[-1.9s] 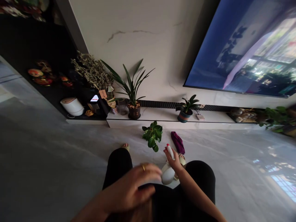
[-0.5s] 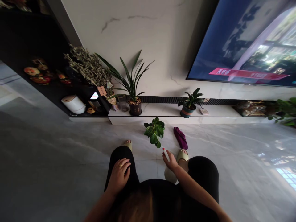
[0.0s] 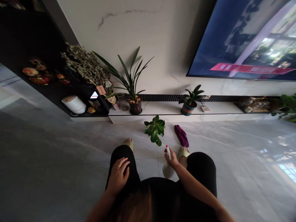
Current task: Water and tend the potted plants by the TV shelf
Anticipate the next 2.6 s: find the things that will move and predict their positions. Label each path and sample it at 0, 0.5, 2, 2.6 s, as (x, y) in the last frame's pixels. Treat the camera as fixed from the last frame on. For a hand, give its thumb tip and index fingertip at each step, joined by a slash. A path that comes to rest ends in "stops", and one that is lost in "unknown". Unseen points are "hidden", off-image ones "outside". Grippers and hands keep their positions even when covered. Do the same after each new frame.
white spray bottle with red nozzle: (168, 166) (172, 158) (173, 154) (179, 150)
left hand: (127, 167)/(130, 162) (126, 163)/(127, 158) (130, 159)/(131, 154) (130, 160)/(130, 155)
right hand: (165, 154)/(165, 151) (168, 147)/(168, 145) (170, 141)/(170, 141) (175, 140)/(173, 138)

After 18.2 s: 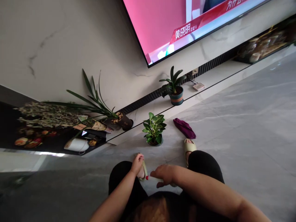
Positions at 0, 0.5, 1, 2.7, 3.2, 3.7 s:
white spray bottle with red nozzle: (162, 181) (164, 159) (163, 152) (163, 154) (167, 150) (171, 147)
potted plant with striped green leaves: (154, 130) (154, 130) (156, 131) (136, 109) (140, 102) (144, 101)
left hand: (144, 156)/(143, 157) (154, 148)/(153, 149) (156, 143)/(154, 143) (139, 127)/(139, 124) (143, 116)/(143, 114) (144, 112)/(145, 112)
right hand: (158, 189)/(152, 180) (155, 163)/(153, 158) (158, 153)/(154, 150) (157, 163)/(151, 152) unknown

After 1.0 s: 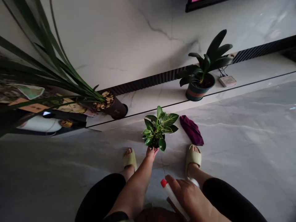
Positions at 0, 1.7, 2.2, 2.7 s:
white spray bottle with red nozzle: (181, 195) (185, 205) (187, 188) (189, 176)
potted plant with striped green leaves: (158, 131) (139, 99) (146, 86) (150, 84)
left hand: (154, 145)/(152, 144) (138, 129)/(140, 124) (147, 110)/(146, 106) (147, 102)/(148, 102)
right hand: (172, 193)/(164, 183) outside/(164, 200) unknown

